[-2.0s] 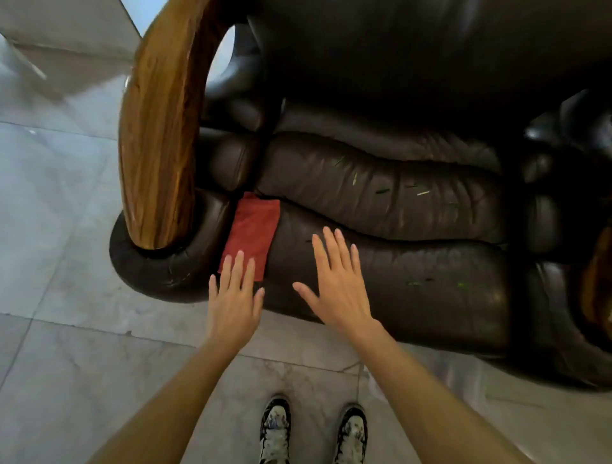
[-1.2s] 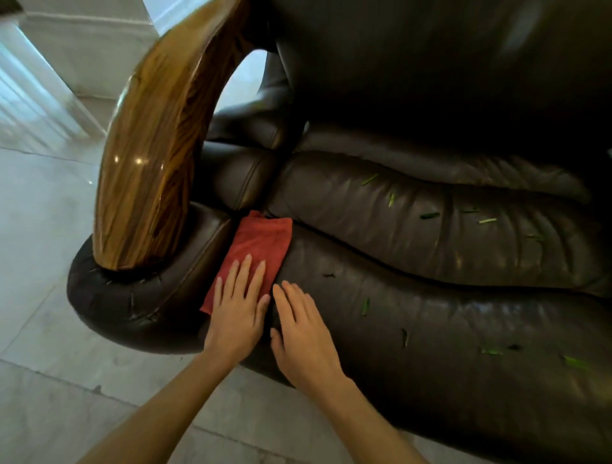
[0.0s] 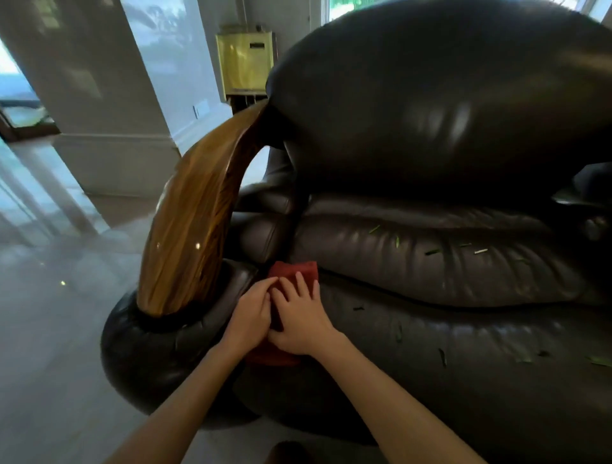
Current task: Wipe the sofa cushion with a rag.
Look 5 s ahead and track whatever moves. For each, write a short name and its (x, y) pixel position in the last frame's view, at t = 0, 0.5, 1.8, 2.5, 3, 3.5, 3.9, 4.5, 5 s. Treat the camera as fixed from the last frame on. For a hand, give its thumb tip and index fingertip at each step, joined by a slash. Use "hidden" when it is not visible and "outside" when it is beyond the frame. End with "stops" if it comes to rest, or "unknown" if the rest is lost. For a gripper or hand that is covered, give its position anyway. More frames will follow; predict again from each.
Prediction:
red rag: (285, 311) (293, 290) (341, 239) (402, 244) (404, 247) (432, 252) (460, 257) (467, 256) (461, 255)
green leaf scraps: (454, 298) (454, 298) (454, 298) (473, 248) (476, 245) (481, 247) (448, 337) stops
left hand: (269, 288)/(276, 272) (292, 257)/(299, 252) (315, 239)/(310, 227) (337, 233)/(328, 222) (354, 230)/(347, 220) stops
right hand: (267, 327)/(270, 282) (277, 305)/(280, 268) (325, 233)/(332, 215) (386, 237)/(390, 221) (384, 241)/(383, 225) (416, 248)/(413, 233) (443, 250)/(440, 236) (446, 247)/(460, 239) (444, 243)/(459, 241)

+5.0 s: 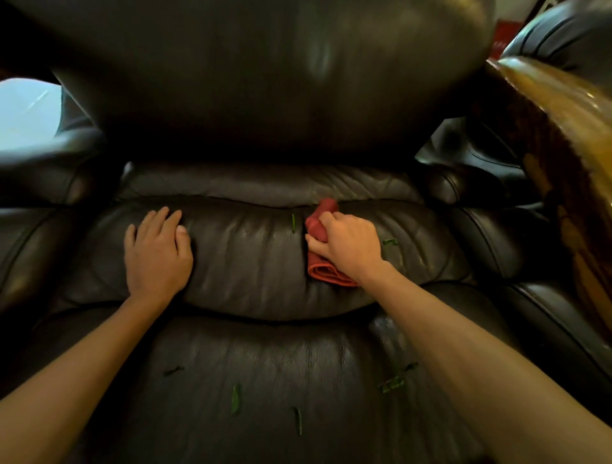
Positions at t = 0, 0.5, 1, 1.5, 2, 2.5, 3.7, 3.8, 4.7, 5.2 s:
red rag: (328, 245) (341, 365) (334, 384) (347, 366) (316, 182) (293, 218) (352, 340) (380, 274) (380, 337) (259, 327)
green leaf scraps: (306, 378) (310, 359) (298, 401) (298, 401) (298, 401) (298, 401) (298, 401) (298, 401) (335, 397) (322, 397)
right hand: (306, 234)/(325, 227) (305, 347)/(322, 328) (331, 370)/(325, 347) (364, 324)/(337, 332) (324, 141)/(316, 149) (280, 215)/(292, 201) (353, 320)/(344, 293) (379, 266)/(376, 243) (367, 311)/(376, 301) (246, 318)/(235, 294)

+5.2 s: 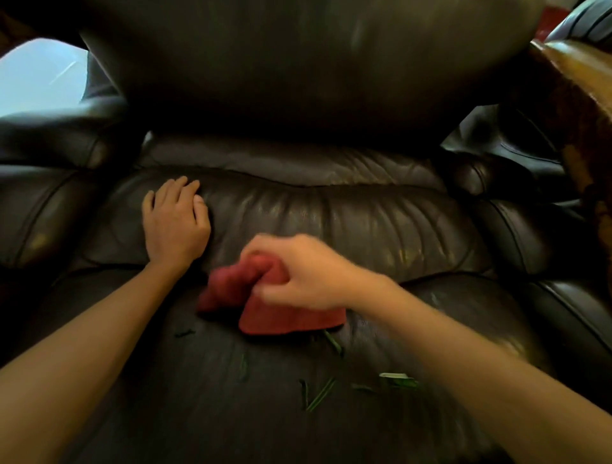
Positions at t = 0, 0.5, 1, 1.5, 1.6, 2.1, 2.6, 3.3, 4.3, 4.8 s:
red rag: (270, 298) (370, 319) (446, 293) (397, 326) (416, 306) (496, 345) (391, 316) (464, 310) (405, 298) (372, 325)
green leaf scraps: (330, 371) (343, 376) (349, 369) (349, 376) (353, 374) (353, 374) (356, 373) (349, 399) stops
left hand: (195, 198)/(190, 182) (196, 196)/(190, 181) (196, 196)/(190, 182) (200, 197)/(192, 183) (198, 197)/(191, 184) (171, 283)/(178, 271) (169, 310)/(177, 296) (153, 309)/(170, 295) (158, 310)/(172, 308) (145, 308)/(170, 296)
right hand: (257, 288)/(247, 264) (353, 312)/(343, 300) (418, 273)/(423, 269) (367, 300)/(363, 296) (389, 287)/(385, 282) (475, 319)/(482, 300) (370, 292)/(373, 281) (448, 291)/(442, 286) (391, 274)/(367, 270) (350, 307)/(331, 306)

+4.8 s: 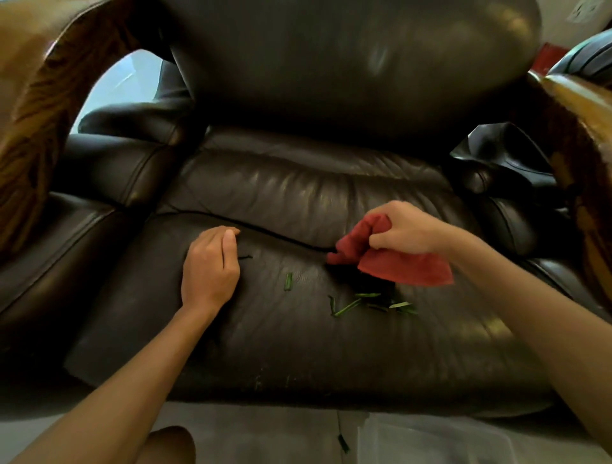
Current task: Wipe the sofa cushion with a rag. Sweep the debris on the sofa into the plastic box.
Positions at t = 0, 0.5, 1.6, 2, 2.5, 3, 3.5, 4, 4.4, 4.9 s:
red rag: (387, 256) (228, 247) (351, 293) (352, 291) (353, 290) (354, 292) (354, 292) (356, 294) (355, 296) (354, 299)
clear plastic box: (438, 445) (438, 445) (438, 445) (438, 445) outside outside outside outside outside outside
green leaf scraps: (361, 301) (361, 301) (361, 301) (361, 301) (361, 301) (361, 301) (361, 301) (361, 301) (361, 301) (439, 325)
left hand: (225, 231)/(236, 232) (187, 238)/(202, 225) (314, 362)/(321, 358) (369, 424)/(362, 423) (385, 462)/(350, 439) outside/(371, 443) outside outside outside outside
right hand: (371, 245)/(357, 241) (200, 262)/(202, 237) (345, 306)/(334, 282) (345, 303)/(338, 283) (342, 298)/(344, 291) (343, 304)/(339, 290) (345, 304)/(339, 287) (345, 307)/(341, 291) (342, 308)/(340, 296) (346, 316)/(343, 295)

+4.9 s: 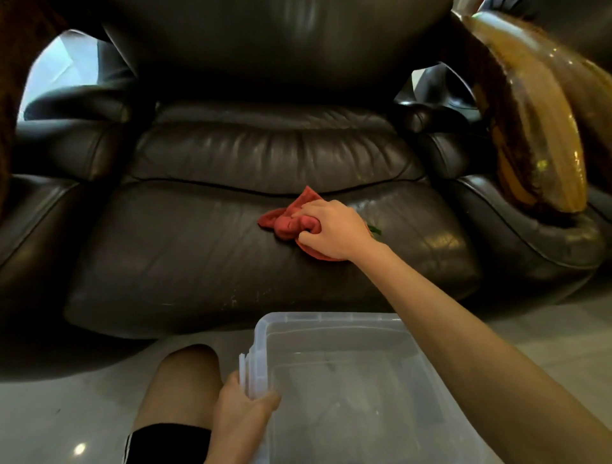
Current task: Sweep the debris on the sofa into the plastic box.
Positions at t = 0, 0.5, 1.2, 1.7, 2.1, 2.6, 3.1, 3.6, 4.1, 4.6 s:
red rag: (306, 225) (351, 282) (346, 356) (430, 209) (366, 259) (358, 238) (284, 220) (359, 376) (412, 306) (425, 404)
clear plastic box: (361, 400) (354, 394) (356, 392) (353, 391) (355, 392) (357, 390) (349, 383) (352, 393) (393, 413) (418, 396)
green leaf scraps: (373, 230) (366, 231) (340, 375) stops
left hand: (278, 397)/(261, 374) (278, 395)/(261, 370) (279, 395)/(263, 370) (278, 397)/(262, 368) (280, 400)/(261, 365) (284, 405)/(260, 373) (281, 400)/(262, 368) (274, 406)/(263, 373) (322, 408)/(309, 386) (362, 391)/(350, 375)
right hand: (300, 238)/(297, 224) (354, 282)/(338, 269) (343, 344)/(332, 343) (420, 200)/(405, 185) (379, 268)/(362, 260) (359, 218)/(344, 211) (291, 216)/(272, 214) (366, 353)/(349, 355) (416, 290)/(402, 284) (400, 384)/(407, 383)

